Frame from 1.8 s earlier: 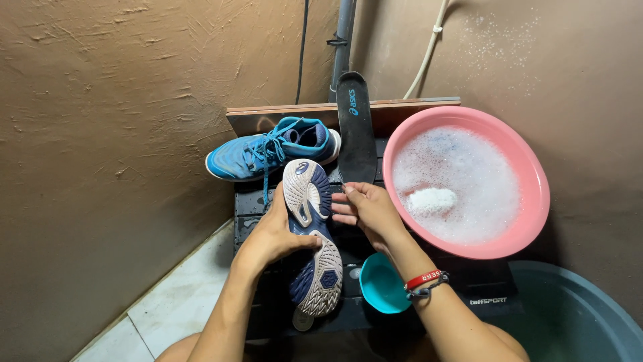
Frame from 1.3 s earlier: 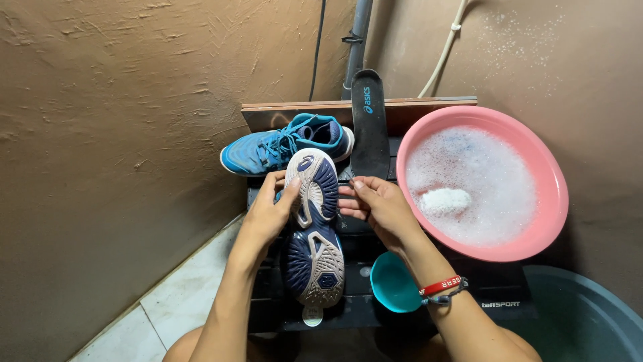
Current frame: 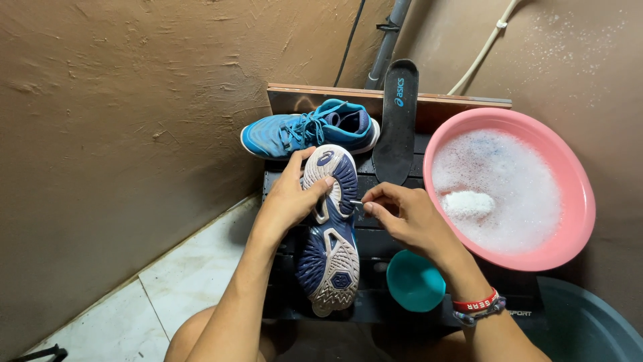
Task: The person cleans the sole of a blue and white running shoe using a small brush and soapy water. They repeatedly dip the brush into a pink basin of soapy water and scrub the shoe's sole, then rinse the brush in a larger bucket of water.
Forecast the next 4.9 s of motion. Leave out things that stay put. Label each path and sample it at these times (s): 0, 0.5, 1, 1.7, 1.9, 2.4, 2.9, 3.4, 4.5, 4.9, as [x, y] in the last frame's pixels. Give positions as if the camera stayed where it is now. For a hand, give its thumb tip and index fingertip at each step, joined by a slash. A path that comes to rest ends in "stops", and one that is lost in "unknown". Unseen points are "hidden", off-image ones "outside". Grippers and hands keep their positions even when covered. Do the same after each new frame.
thin toothpick-like pick: [357, 202] [354, 202] [355, 195] [355, 193] [355, 194] [359, 189] [365, 187] [356, 182] [356, 185] [365, 187]
left hand: [331, 180]/[315, 149] [329, 183]/[316, 152] [332, 182]/[316, 153] [334, 183]/[317, 154] [335, 183]/[318, 154] [332, 182]/[316, 154] [333, 182]/[315, 153] [339, 195]/[322, 156] [344, 192]/[326, 165] [340, 192]/[323, 165]
right hand: [368, 206]/[361, 203] [366, 206]/[359, 203] [362, 202]/[356, 202] [365, 198]/[360, 196] [362, 199]/[359, 198] [367, 193]/[359, 190] [372, 190]/[368, 187] [362, 192]/[357, 183] [364, 190]/[359, 182] [375, 190]/[371, 185]

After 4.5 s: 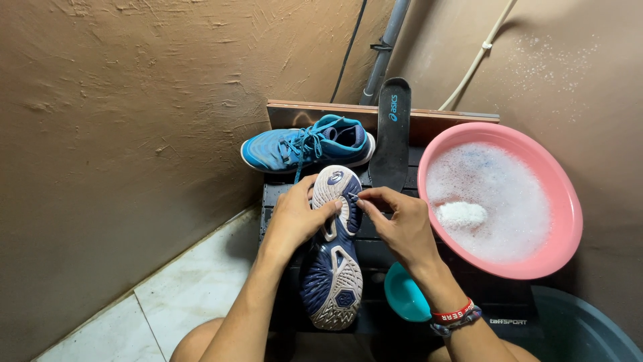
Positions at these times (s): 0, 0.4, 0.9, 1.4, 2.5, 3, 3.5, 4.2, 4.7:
blue running shoe with white and navy sole: [335, 246] [333, 246] [333, 247] [333, 246] [351, 224] [356, 224] [354, 222] [351, 222] [358, 226]
thin toothpick-like pick: [354, 196] [362, 198] [352, 209] [359, 206] [387, 184] [385, 192] [367, 202] [360, 202] [374, 192]
left hand: [342, 203]/[324, 177] [338, 203]/[321, 177] [340, 203]/[324, 179] [340, 204]/[323, 178] [363, 219]/[335, 171] [366, 225]/[339, 173] [364, 224]/[336, 173] [364, 221]/[337, 173] [372, 234]/[351, 179]
right hand: [361, 201]/[356, 193] [371, 201]/[368, 197] [359, 206]/[357, 203] [367, 213]/[366, 206] [397, 191]/[396, 185] [397, 197]/[396, 194] [385, 202]/[378, 199] [372, 210]/[369, 202] [386, 202]/[385, 191]

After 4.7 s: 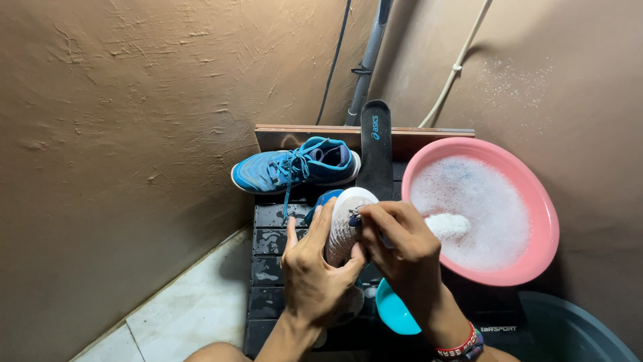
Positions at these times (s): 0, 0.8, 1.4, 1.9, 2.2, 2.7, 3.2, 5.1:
blue running shoe with white and navy sole: [343, 243] [328, 250] [307, 239] [310, 238] [313, 240] [311, 246] [322, 247] hidden
small teal plastic bowl: [397, 309] [397, 309] [397, 309] [397, 309] [397, 309] [394, 304] [401, 293] outside
thin toothpick-like pick: [354, 211] [381, 197] [367, 247] [364, 254] [357, 257] [357, 257] [357, 257] hidden
left hand: [357, 251]/[333, 199] [328, 229]/[304, 187] [306, 213]/[280, 176] [313, 209]/[288, 173] [317, 203]/[295, 171] [313, 203]/[293, 178] [326, 232]/[298, 201] unknown
right hand: [366, 220]/[365, 209] [386, 206]/[391, 194] [372, 247]/[368, 244] [369, 255]/[369, 252] [399, 278]/[389, 264] [397, 278]/[395, 268] [403, 265]/[402, 257] outside

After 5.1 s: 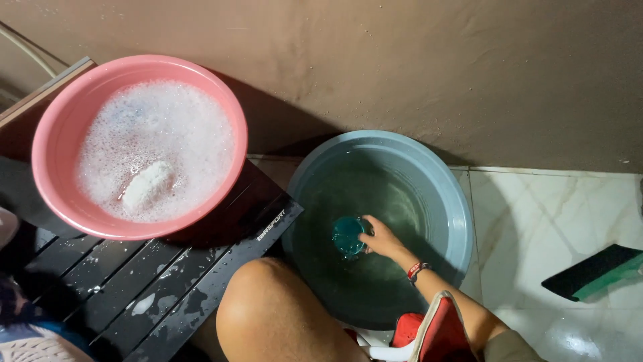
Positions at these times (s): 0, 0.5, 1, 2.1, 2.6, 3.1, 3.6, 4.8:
small teal plastic bowl: [350, 236] [349, 234] [279, 217] outside outside outside outside outside
right hand: [360, 237]/[363, 217] [365, 236]/[362, 217] [299, 210]/[284, 190] outside outside outside outside outside

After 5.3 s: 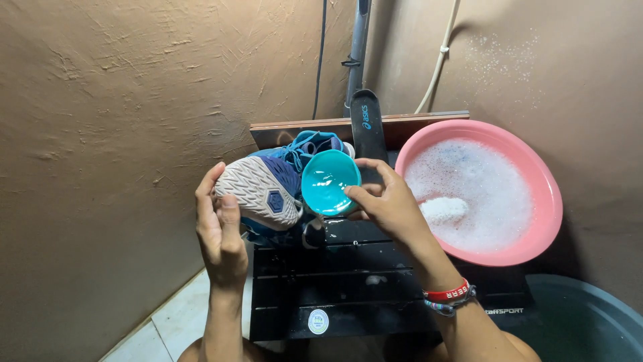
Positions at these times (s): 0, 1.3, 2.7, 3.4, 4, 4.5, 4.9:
blue running shoe with white and navy sole: [266, 199] [331, 240] [322, 239] [321, 239] [331, 241] [339, 238] [326, 228]
small teal plastic bowl: [331, 183] [357, 176] [352, 214] [355, 219] [345, 190] [347, 177] [366, 161]
left hand: [225, 197]/[220, 164] [300, 201]/[296, 174] [287, 197]/[277, 170] [283, 198]/[273, 171] [302, 209]/[280, 178] [327, 229]/[291, 188] [334, 256]/[303, 190]
right hand: [344, 191]/[354, 163] [383, 184]/[384, 145] [378, 221]/[363, 177] [383, 227]/[365, 183] [371, 212]/[371, 156] [372, 202]/[380, 147] [391, 180]/[406, 130]

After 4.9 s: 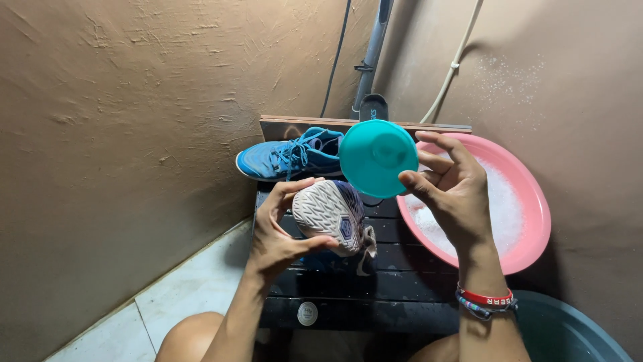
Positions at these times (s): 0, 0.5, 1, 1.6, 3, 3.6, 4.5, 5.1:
blue running shoe with white and navy sole: [333, 218] [324, 221] [318, 221] [336, 217] [338, 225] [356, 229] [344, 224] [346, 229]
small teal plastic bowl: [378, 158] [389, 166] [407, 173] [552, 265] outside [514, 239] [388, 178] [396, 192]
left hand: [338, 245]/[314, 179] [334, 254]/[308, 182] [338, 261]/[299, 179] [351, 259]/[322, 179] [329, 234]/[316, 186] [329, 228]/[328, 181] [339, 221]/[321, 171] [338, 222]/[316, 173]
right hand: [401, 178]/[418, 133] [421, 161]/[425, 138] [439, 152]/[435, 142] [591, 261]/[575, 236] outside [551, 252]/[507, 230] [415, 173]/[397, 162] [422, 190]/[408, 178]

